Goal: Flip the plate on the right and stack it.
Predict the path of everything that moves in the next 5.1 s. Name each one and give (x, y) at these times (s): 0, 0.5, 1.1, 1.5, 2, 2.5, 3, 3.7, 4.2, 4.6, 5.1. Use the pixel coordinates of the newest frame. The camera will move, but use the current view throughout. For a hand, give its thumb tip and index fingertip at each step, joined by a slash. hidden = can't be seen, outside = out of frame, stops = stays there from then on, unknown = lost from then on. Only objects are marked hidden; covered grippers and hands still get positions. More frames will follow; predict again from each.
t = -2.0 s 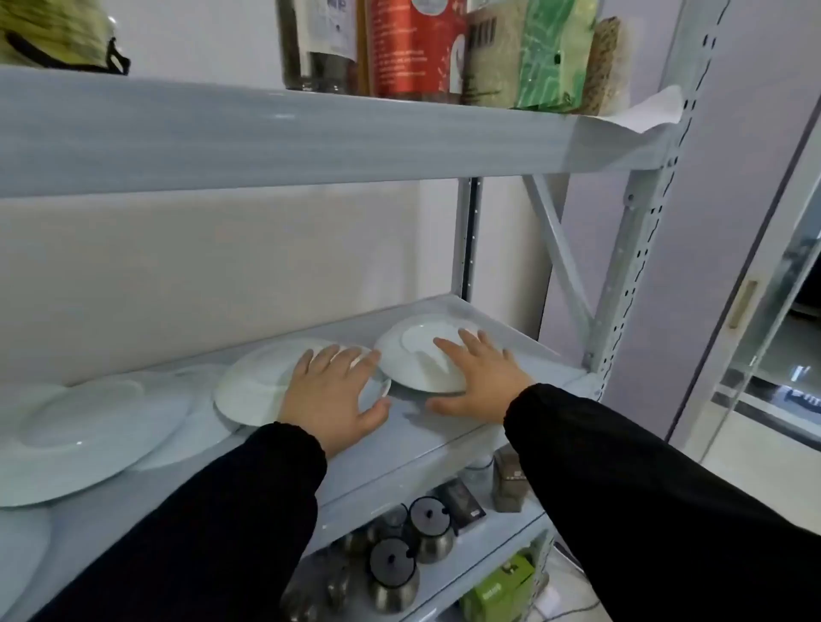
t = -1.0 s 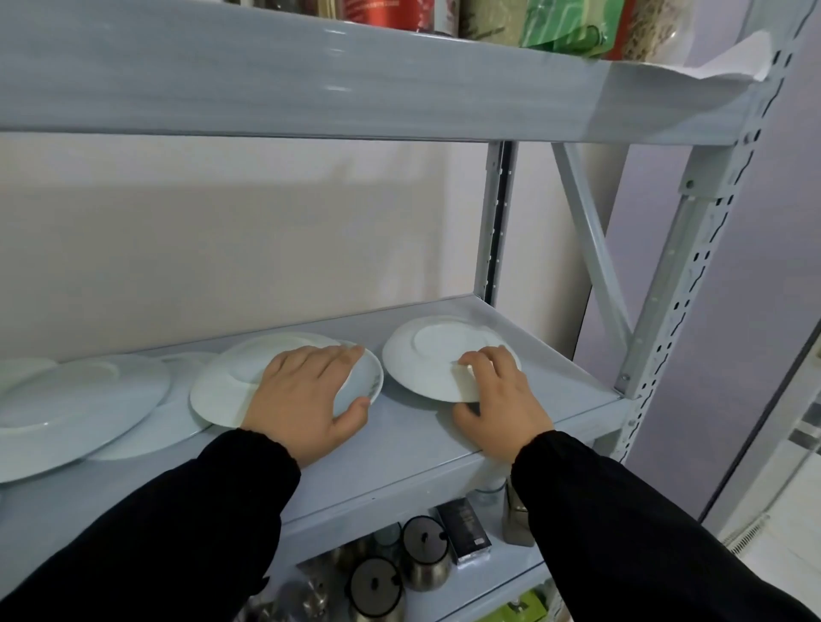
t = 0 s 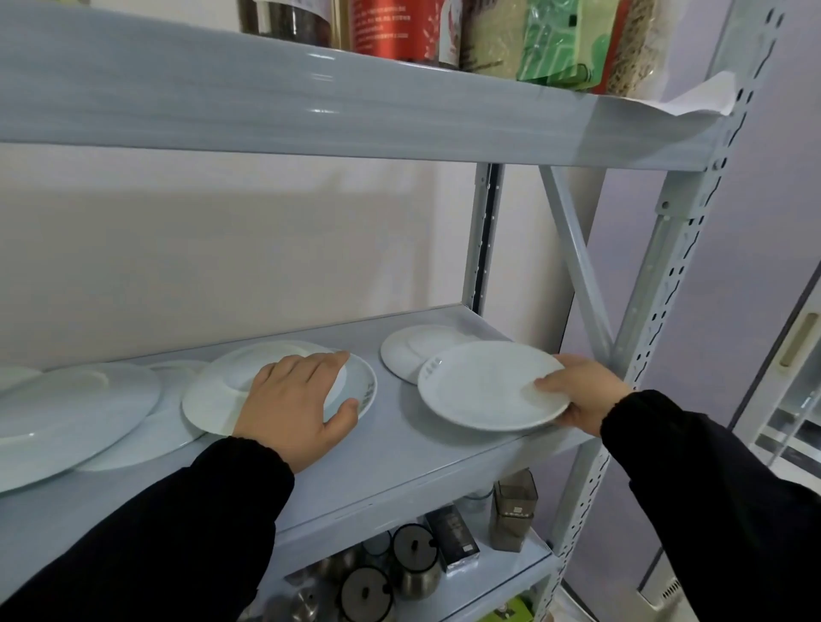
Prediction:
white plate with rim marking: (493, 385) (518, 389) (501, 381) (500, 384) stops
white plate with rim marking: (263, 389) (263, 389) (263, 389) (263, 389) (263, 389) (263, 389) (269, 388) (311, 317) (539, 329) (532, 371) (529, 376)
left hand: (347, 400)/(339, 362) (348, 399)/(339, 361) (346, 398)/(336, 360) (345, 396)/(334, 359) (329, 391)/(322, 350) (233, 407)/(229, 361) (220, 403)/(222, 360) (203, 394)/(189, 333) (361, 407)/(361, 354) (394, 403)/(395, 348) (386, 398)/(388, 347)
right hand: (538, 386)/(533, 367) (549, 373)/(543, 357) (528, 367)/(522, 347) (499, 361)/(505, 339) (422, 362)/(430, 322) (250, 461)/(262, 373) (232, 442)/(252, 387) (358, 325)/(335, 290) (589, 337)/(585, 312) (591, 379)/(595, 363) (586, 386)/(601, 358)

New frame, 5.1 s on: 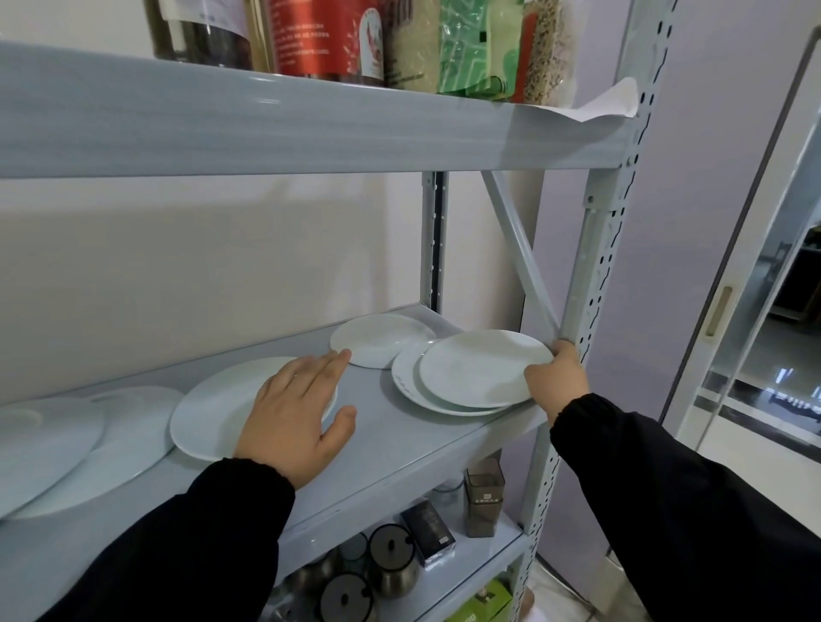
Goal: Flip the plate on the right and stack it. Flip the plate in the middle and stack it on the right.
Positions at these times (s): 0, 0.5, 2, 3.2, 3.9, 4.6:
white plate with rim marking: (382, 340) (382, 340) (318, 380) (335, 441) (286, 460) (299, 452)
white plate with rim marking: (251, 408) (251, 408) (200, 443) (197, 460) (145, 459) (0, 593)
left hand: (346, 405)/(345, 354) (339, 405)/(336, 355) (240, 442)/(228, 383) (233, 444)/(235, 396) (217, 447)/(231, 396) (348, 534)/(321, 439)
right hand: (537, 372)/(549, 345) (469, 347)/(505, 292) (281, 440)/(314, 388) (347, 528)/(323, 435) (306, 555)/(296, 449) (329, 541)/(332, 411)

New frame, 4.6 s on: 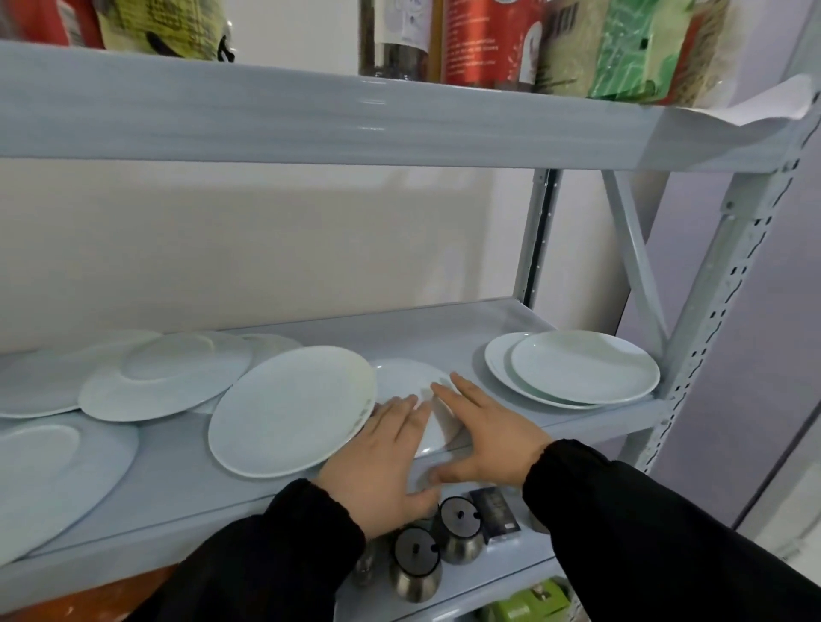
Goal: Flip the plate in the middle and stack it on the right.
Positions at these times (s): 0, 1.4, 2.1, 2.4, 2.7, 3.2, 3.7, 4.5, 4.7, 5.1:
white plate with rim marking: (405, 405) (393, 411) (391, 400) (406, 426) (409, 418) (483, 310) (513, 345) (519, 347) (519, 348) (513, 347)
left hand: (442, 481)/(424, 399) (420, 477)/(399, 397) (423, 458)/(399, 384) (396, 507)/(408, 437) (378, 482)/(404, 414) (435, 321)/(437, 312) (486, 355)/(483, 341) (488, 363)/(479, 359) (493, 357)/(476, 359) (488, 323)/(462, 289)
right hand: (427, 482)/(434, 377) (425, 477)/(420, 385) (417, 427)/(414, 373) (441, 481)/(426, 397) (464, 438)/(430, 389) (566, 347)/(584, 270) (629, 404)/(637, 335) (636, 411)/(642, 341) (637, 410)/(645, 340) (585, 397)/(589, 326)

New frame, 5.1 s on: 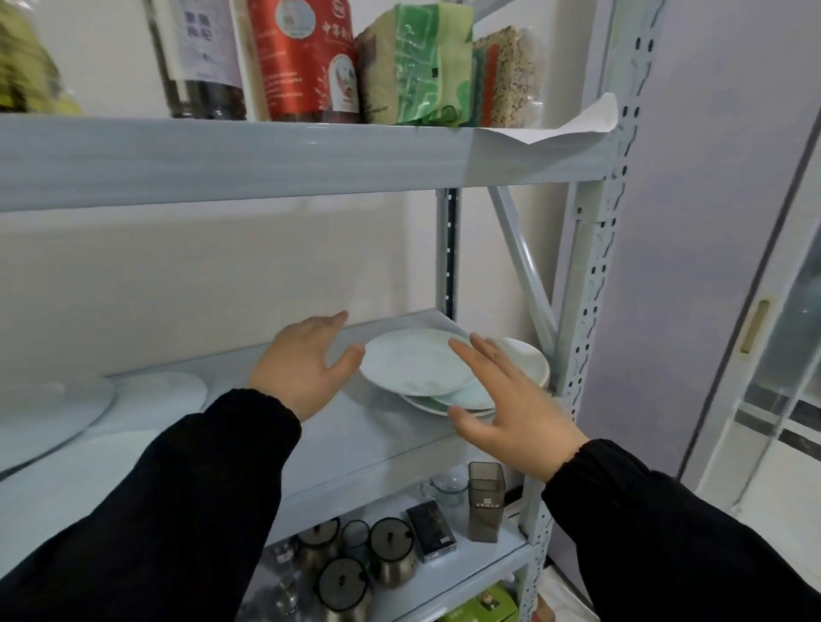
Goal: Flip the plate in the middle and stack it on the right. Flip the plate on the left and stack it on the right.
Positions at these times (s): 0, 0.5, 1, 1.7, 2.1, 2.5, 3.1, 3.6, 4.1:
white plate with rim marking: (58, 494) (58, 494) (51, 524) (267, 459) (456, 347) (480, 367) stops
left hand: (360, 343)/(342, 310) (43, 463)/(59, 410) outside (159, 421)/(198, 374) (299, 401)/(303, 358) (337, 393)/(339, 356) (337, 401)/(342, 364) (322, 404)/(326, 368) (179, 425)/(184, 392)
right hand: (451, 407)/(450, 337) (146, 500)/(139, 405) outside/(27, 529) (319, 510)/(274, 483) (500, 395)/(454, 366) (507, 392)/(473, 373) (461, 420)/(462, 367) (387, 427)/(397, 360) (205, 439)/(216, 372)

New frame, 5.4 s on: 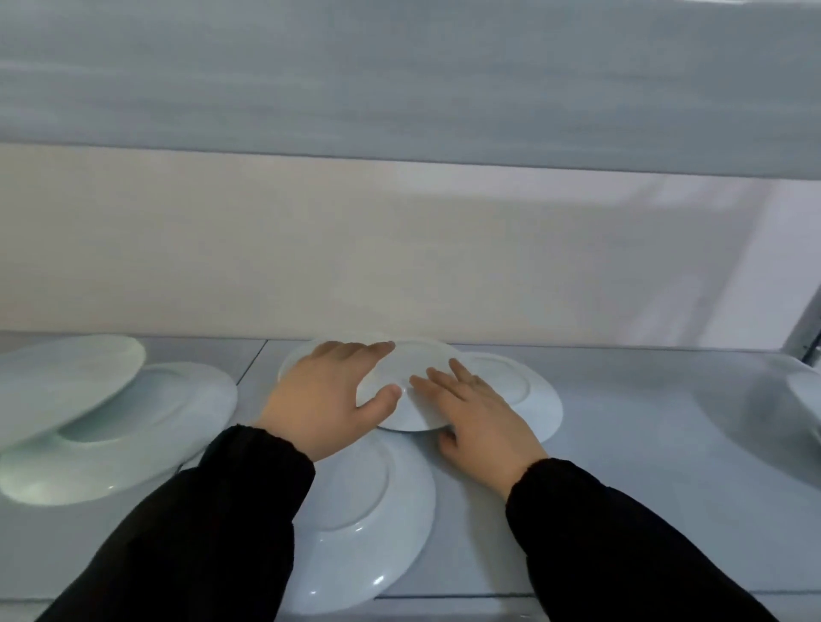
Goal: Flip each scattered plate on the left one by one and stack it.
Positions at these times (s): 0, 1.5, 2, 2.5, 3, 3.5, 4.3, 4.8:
white plate with rim marking: (408, 383) (645, 427) (651, 439) stops
white plate with rim marking: (336, 507) (336, 507) (336, 507) (336, 507) (344, 510) (339, 532) (683, 369) (719, 436)
left hand: (393, 386)/(391, 341) (578, 447)/(579, 380) (590, 464)/(586, 394) (546, 487)/(533, 406) outside/(391, 466) outside/(373, 521) (607, 354)/(613, 335) (651, 423)/(638, 375)
right hand: (448, 420)/(415, 369) (747, 445)/(721, 409) (669, 435)/(654, 412) (586, 465)/(580, 402) (504, 507)/(490, 429) (522, 513)/(510, 433) (813, 538)/(813, 443) (796, 499)/(795, 421)

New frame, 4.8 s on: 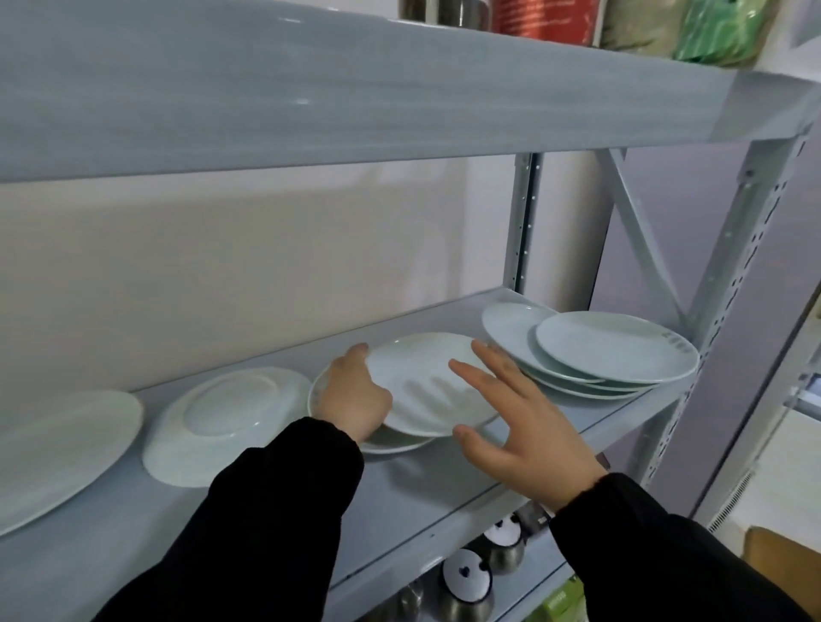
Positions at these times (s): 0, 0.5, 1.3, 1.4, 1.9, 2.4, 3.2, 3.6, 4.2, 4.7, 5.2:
white plate with rim marking: (228, 422) (228, 422) (228, 422) (228, 422) (210, 435) outside outside (317, 403) (363, 371) (364, 381) (318, 396)
left hand: (380, 393)/(372, 350) (409, 389)/(389, 367) (103, 505)/(120, 432) (23, 530)/(47, 453) outside outside outside outside/(37, 483) (231, 471)/(242, 403) (219, 473)/(229, 406) (208, 473)/(219, 421)
right hand: (456, 427)/(451, 360) (448, 429)/(442, 365) (215, 542)/(207, 448) (158, 555)/(154, 456) (116, 509)/(188, 416) outside/(51, 594) outside (391, 381)/(389, 368) (420, 364)/(425, 354) (409, 381)/(404, 361) (295, 407)/(291, 373)

